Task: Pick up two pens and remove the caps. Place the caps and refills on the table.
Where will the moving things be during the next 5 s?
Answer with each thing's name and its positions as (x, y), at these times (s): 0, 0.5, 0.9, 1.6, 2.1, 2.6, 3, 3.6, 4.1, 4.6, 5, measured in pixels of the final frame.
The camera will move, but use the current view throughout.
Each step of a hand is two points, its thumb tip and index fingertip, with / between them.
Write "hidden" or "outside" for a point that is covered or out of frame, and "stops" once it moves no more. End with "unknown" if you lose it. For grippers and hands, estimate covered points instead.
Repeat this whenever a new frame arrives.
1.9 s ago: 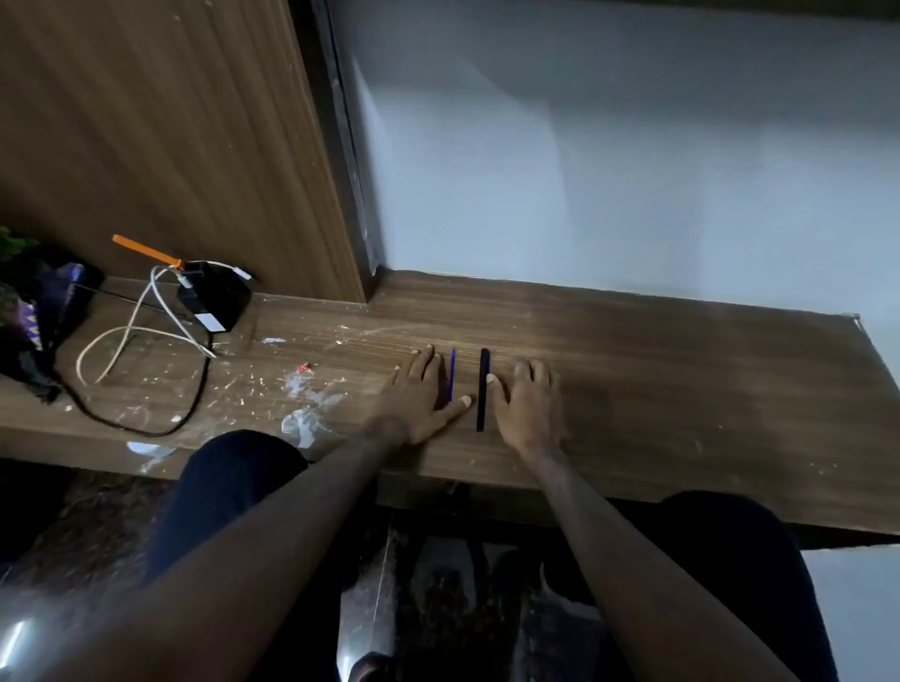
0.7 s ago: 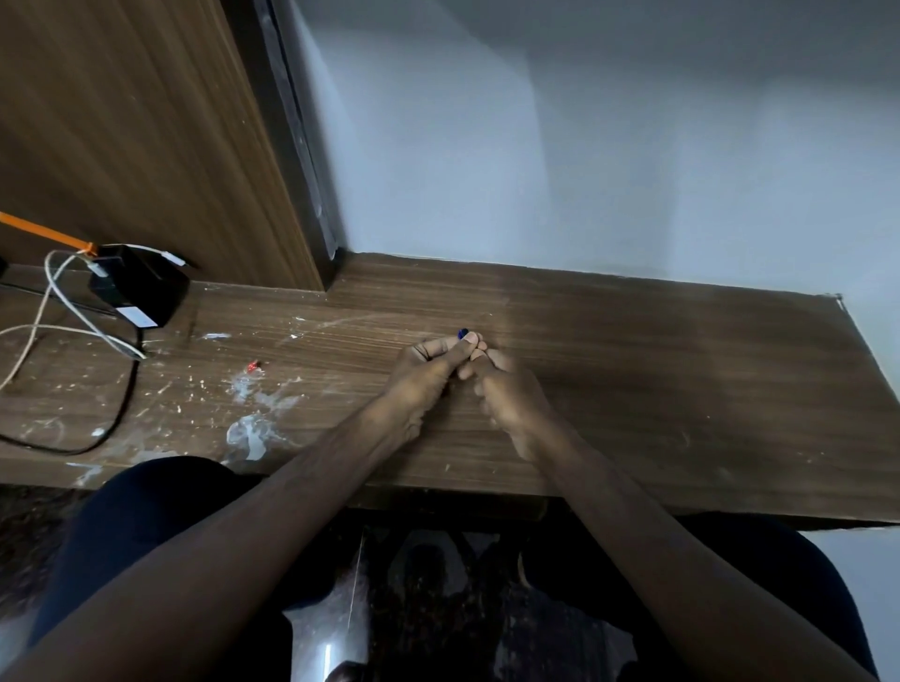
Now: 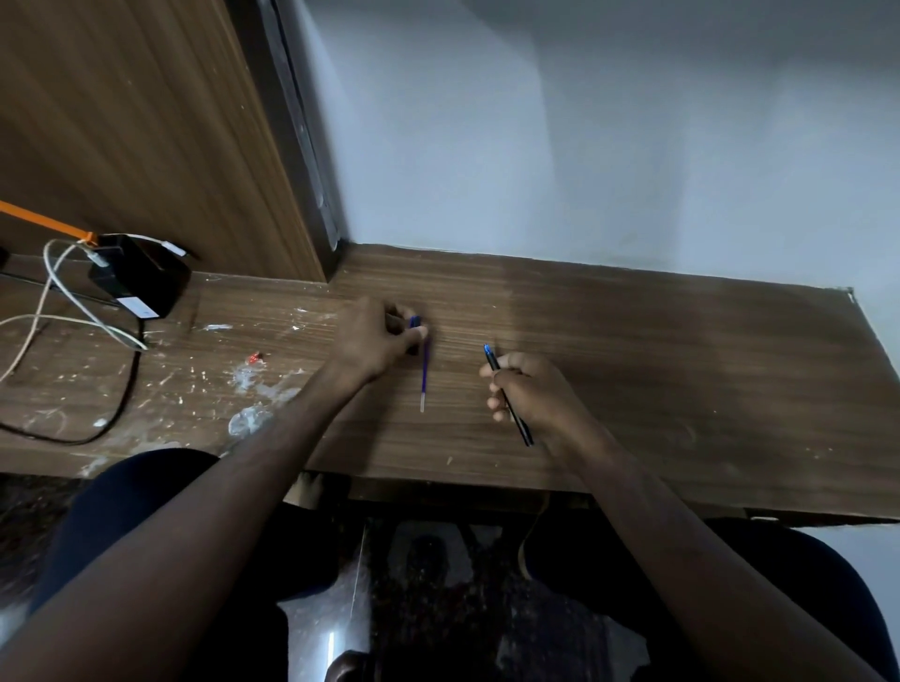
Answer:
black pen barrel: (515, 413) (492, 413) (480, 402) (473, 403) (481, 397) (478, 399) (488, 409) (506, 396) (506, 407) (500, 419) (525, 439)
dark blue pen cap: (415, 335) (391, 360) stops
blue pen tip section: (491, 357) (477, 350) (463, 342) (460, 341) (459, 338) (457, 339) (449, 331) (439, 337) (470, 360) stops
black ink refill: hidden hidden hidden hidden hidden hidden (465, 364) (490, 345) (491, 359) (487, 365) (492, 367)
left hand: (422, 329)/(410, 331) (408, 335)/(393, 337) (466, 341)/(477, 339) (464, 337)/(472, 336) (462, 335)/(469, 333) (463, 335)/(466, 341) (460, 315)/(449, 331) (448, 330)/(429, 338) (476, 340)/(461, 353) (481, 339)/(475, 348) (491, 334)/(480, 346)
right hand: (497, 376)/(480, 375) (476, 372)/(481, 361) (469, 372)/(460, 368) (463, 372)/(460, 381) (454, 364)/(465, 373) (465, 365)/(453, 374) (458, 398)/(483, 388) (481, 379)/(501, 372) (481, 390)/(500, 384) (479, 404)/(494, 399) (502, 423)/(519, 417)

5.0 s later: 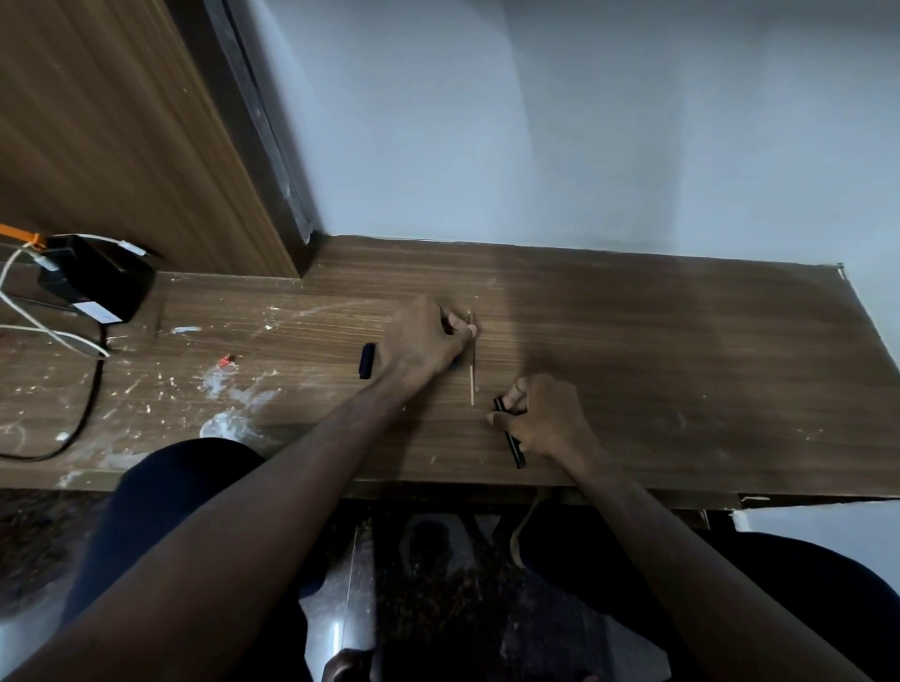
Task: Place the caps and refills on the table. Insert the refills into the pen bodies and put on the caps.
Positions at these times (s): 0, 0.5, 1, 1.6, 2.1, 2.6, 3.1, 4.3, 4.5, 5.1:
black pen barrel: (510, 433) (506, 415) (484, 395) (487, 399) (457, 394) (460, 387) (463, 382) (477, 379) (472, 388) (463, 391)
blue pen tip section: (449, 355) (449, 355) (449, 355) (449, 355) (449, 355) hidden hidden (435, 355) (427, 351) (420, 304)
blue ink refill: (397, 393) (397, 393) (407, 369) (409, 347) (417, 312) (420, 306) (441, 310) (473, 330) (459, 337) (436, 341)
left hand: (472, 326)/(461, 338) (437, 336)/(430, 339) (417, 372)/(404, 367) (420, 373)/(401, 379) (421, 315)/(424, 322) (435, 308)/(410, 292) (453, 333)/(443, 322) (436, 354)/(422, 350) (430, 351)/(416, 352) (421, 297)/(408, 291)
right hand: (486, 417)/(504, 411) (483, 395)/(499, 391) (462, 384)/(490, 374) (479, 386)/(491, 381) (449, 382)/(456, 375) (454, 375)/(460, 370) (456, 369)/(466, 362) (473, 369)/(481, 361) (467, 378)/(475, 370) (458, 380)/(463, 372)

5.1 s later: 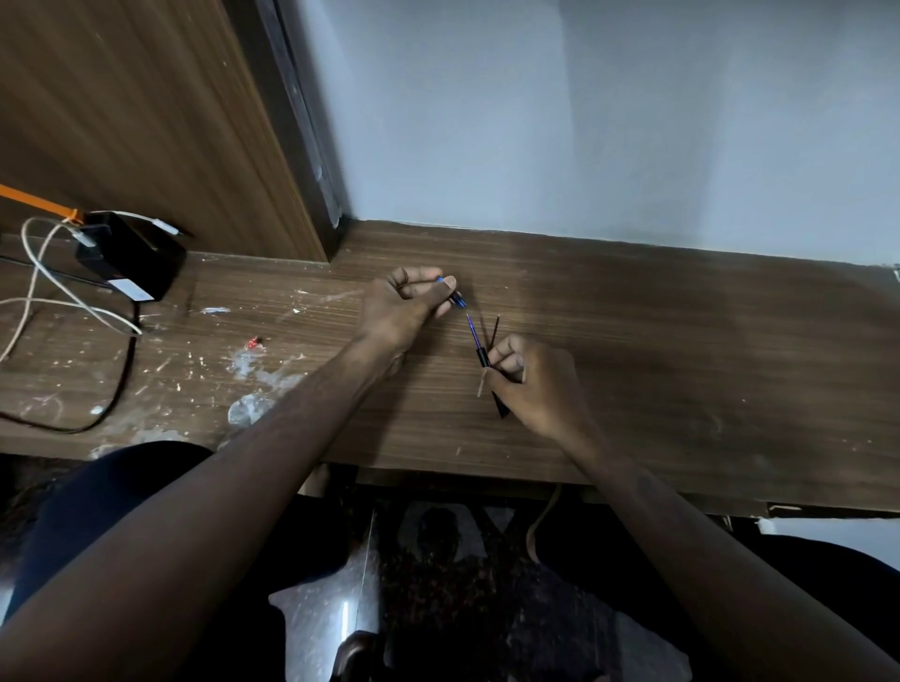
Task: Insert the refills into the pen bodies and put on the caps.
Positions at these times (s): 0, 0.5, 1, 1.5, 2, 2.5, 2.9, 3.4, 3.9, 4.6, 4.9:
black pen barrel: (492, 384) (495, 378) (493, 380) (514, 348) (507, 343) (507, 354) (504, 344) (509, 342) (510, 345) (513, 355) (502, 353)
dark blue pen cap: (395, 344) (395, 344) (395, 344) (395, 344) (395, 344) (395, 344) (395, 344) (395, 344) (395, 344) (395, 344) (411, 328)
blue pen tip section: (451, 293) (467, 308) (457, 298) (480, 309) (483, 306) (484, 308) (486, 308) (483, 306) (486, 307) (496, 312) (484, 319)
left hand: (452, 286)/(440, 279) (468, 297)/(454, 284) (457, 285)/(435, 272) (481, 303)/(467, 287) (484, 304)/(473, 285) (488, 304)/(474, 283) (490, 307)/(474, 282) (486, 305)/(472, 281) (490, 300)/(501, 301) (422, 300)/(408, 303) (412, 345)/(390, 318)
right hand: (487, 372)/(492, 364) (489, 368)/(492, 360) (486, 368)/(491, 361) (505, 341)/(500, 335) (505, 325)/(494, 335) (509, 326)/(491, 340) (503, 325)/(495, 335) (503, 329)/(496, 336) (492, 335)/(500, 335) (503, 340)/(498, 342) (494, 343)/(491, 341)

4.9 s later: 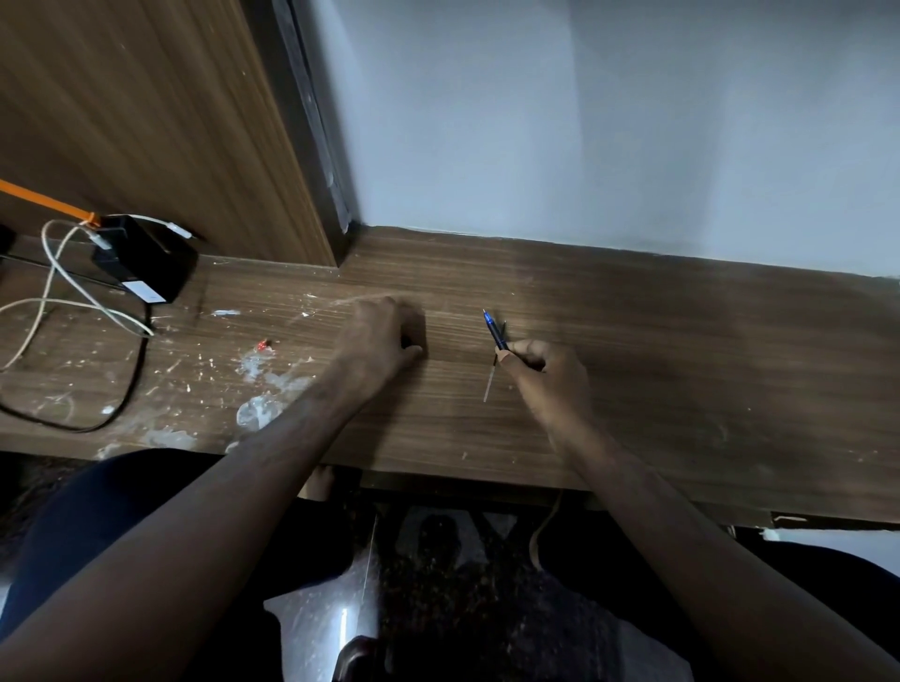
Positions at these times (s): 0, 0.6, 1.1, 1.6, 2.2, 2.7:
black pen barrel: (509, 359) (496, 388) (495, 388) (503, 390) (546, 366) (513, 384)
dark blue pen cap: (419, 335) (454, 301) (461, 306) (486, 335) (528, 306) (520, 334)
blue pen tip section: (491, 325) (475, 332) (471, 330) hidden hidden hidden
left hand: (419, 350)/(398, 323) (449, 296)/(446, 289) (455, 301)/(449, 290) (482, 317)/(477, 313) (490, 338)/(496, 327) (498, 373)/(489, 377)
right hand: (501, 348)/(498, 347) (486, 362)/(487, 360) (482, 362)/(484, 358) (492, 361)/(491, 359) (532, 335)/(539, 339) (514, 356)/(525, 368)

